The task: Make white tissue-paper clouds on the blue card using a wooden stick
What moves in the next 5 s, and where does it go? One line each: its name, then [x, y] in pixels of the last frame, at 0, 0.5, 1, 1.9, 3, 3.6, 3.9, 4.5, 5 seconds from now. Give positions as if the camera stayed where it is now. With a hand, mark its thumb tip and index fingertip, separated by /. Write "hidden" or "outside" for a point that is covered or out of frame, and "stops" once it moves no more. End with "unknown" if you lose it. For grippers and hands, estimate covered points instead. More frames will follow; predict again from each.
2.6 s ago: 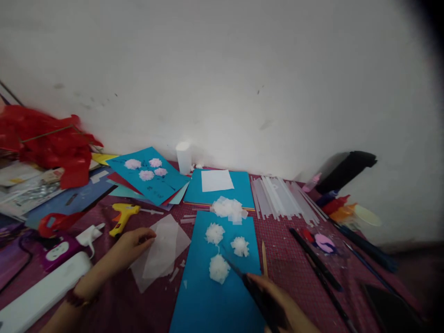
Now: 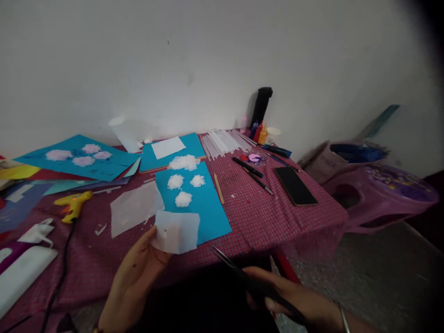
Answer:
black-handled scissors: [248, 280] [233, 288] [226, 288] [220, 285] [221, 282] [219, 281] [220, 280] [217, 277] [217, 270]
small white tissue piece: [176, 232] [168, 262] [169, 261] [171, 261] [170, 260] [168, 255] [171, 258] [179, 252] [179, 251]
left hand: [160, 227]/[168, 211] [148, 245]/[160, 226] unknown
right hand: [269, 308]/[239, 277] [258, 321]/[218, 287] [240, 325]/[214, 286] [238, 321]/[215, 283] [231, 314]/[216, 279] [233, 316]/[214, 279] [236, 314]/[215, 278] [232, 310]/[213, 277] [227, 300]/[214, 272]

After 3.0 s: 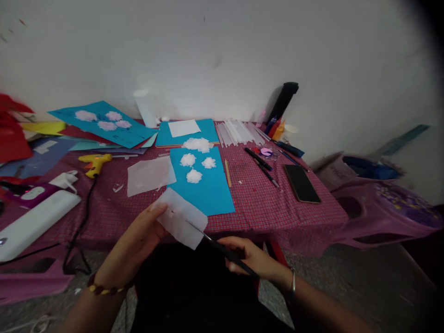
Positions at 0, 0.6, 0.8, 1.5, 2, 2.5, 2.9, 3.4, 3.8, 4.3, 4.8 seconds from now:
black-handled scissors: [221, 248] [220, 246] [221, 245] [219, 242] [218, 238] [220, 243] [213, 233] [210, 228] [211, 230] [215, 226] [215, 184]
small white tissue piece: [181, 218] [180, 214] [182, 218] [188, 217] [188, 215] [189, 215] [189, 215] [188, 213] [189, 216] [185, 214] [175, 171]
left hand: [173, 207]/[178, 201] [190, 226]/[191, 213] [187, 222]/[189, 210] [200, 226]/[197, 216] [189, 210]/[189, 207] unknown
right hand: [227, 271]/[215, 246] [230, 272]/[215, 245] [233, 271]/[216, 244] [230, 267]/[214, 243] [225, 260]/[215, 240] [235, 261]/[216, 250] [224, 255]/[208, 236] [219, 251]/[206, 234] [216, 252]/[205, 231] [225, 239]/[212, 240] [221, 191]/[213, 193]

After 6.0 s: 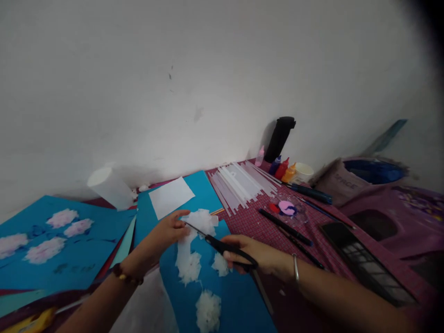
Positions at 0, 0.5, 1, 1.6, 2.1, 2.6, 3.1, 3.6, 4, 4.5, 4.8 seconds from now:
black-handled scissors: [216, 244] [217, 237] [221, 240] [216, 237] [216, 233] [216, 235] [213, 233] [214, 232] [213, 230] [215, 227] [226, 234]
small white tissue piece: [185, 240] [182, 239] [180, 225] [188, 233] [181, 229] [185, 213] [185, 216] hidden hidden hidden hidden
left hand: [195, 228]/[192, 214] [189, 236]/[185, 244] [187, 217]/[184, 225] [198, 224]/[197, 228] [187, 224]/[182, 231] [189, 215]/[182, 214] [191, 214]/[185, 208] [193, 217]/[183, 202] [196, 216]/[186, 201] [183, 217]/[181, 207] [157, 275]/[159, 266]
right hand: [223, 256]/[219, 254] [223, 244]/[223, 247] [234, 248]/[227, 254] [224, 248]/[217, 248] [219, 237]/[221, 243] [226, 243]/[224, 249] [220, 240]/[218, 245] [221, 234]/[218, 244] [220, 233]/[218, 242] [229, 227]/[218, 242] [246, 230]/[224, 248]

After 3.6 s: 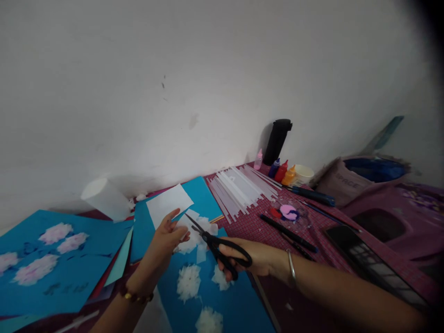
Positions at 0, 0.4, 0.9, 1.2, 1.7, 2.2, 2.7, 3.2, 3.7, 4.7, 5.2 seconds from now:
black-handled scissors: [212, 242] [211, 241] [214, 237] [225, 245] [216, 254] [232, 256] [231, 273] [217, 260] [216, 249] [219, 241] [218, 236]
white tissue strip: hidden hidden hidden hidden outside outside [168, 283] [177, 248] [184, 238] [187, 234] [191, 231]
left hand: [191, 227]/[180, 211] [194, 226]/[184, 210] [181, 228]/[178, 216] [152, 295]/[155, 283] outside outside [172, 267]/[176, 261] [181, 248]/[175, 248] [192, 237]/[187, 223] [191, 227]/[186, 234] [193, 230]/[187, 236]
right hand: [220, 246]/[217, 255] [219, 245]/[218, 253] [228, 237]/[218, 254] [245, 240]/[224, 260] [232, 240]/[214, 269] [252, 247]/[232, 273] [248, 302]/[224, 273] [227, 282]/[211, 263] [225, 268]/[213, 258] [224, 251]/[226, 253] [224, 246]/[225, 250]

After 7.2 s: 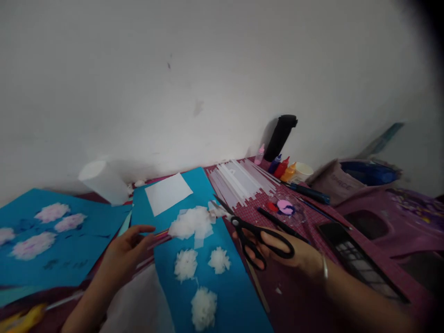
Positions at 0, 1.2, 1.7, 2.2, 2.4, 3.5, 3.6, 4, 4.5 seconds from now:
black-handled scissors: [242, 227] [253, 247] [262, 249] [268, 265] [278, 282] stops
large white tissue sheet: [141, 303] hidden outside outside outside hidden hidden hidden outside
right hand: [264, 235]/[241, 242] [264, 259]/[252, 264] [266, 269]/[255, 249] [292, 292]/[275, 264] [305, 322]/[285, 289] outside outside outside outside

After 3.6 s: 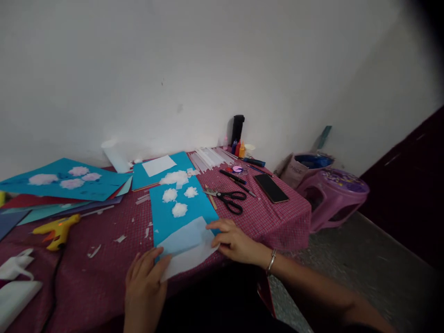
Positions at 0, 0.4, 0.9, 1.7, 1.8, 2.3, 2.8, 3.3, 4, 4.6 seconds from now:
left hand: [157, 270]/[168, 256] [164, 279]/[169, 257] [164, 250]/[161, 264] [164, 250]/[164, 252] [164, 251]/[166, 255] [164, 251]/[165, 256] [164, 251]/[165, 256] [164, 251]/[165, 255] [160, 235]/[160, 228] [176, 240]/[179, 227]
right hand: [218, 245]/[212, 249] [219, 248]/[212, 250] [205, 228]/[203, 223] [209, 231]/[200, 215] [208, 231]/[200, 216] [208, 231]/[199, 216] [212, 224]/[203, 212] [210, 230]/[200, 216] stops

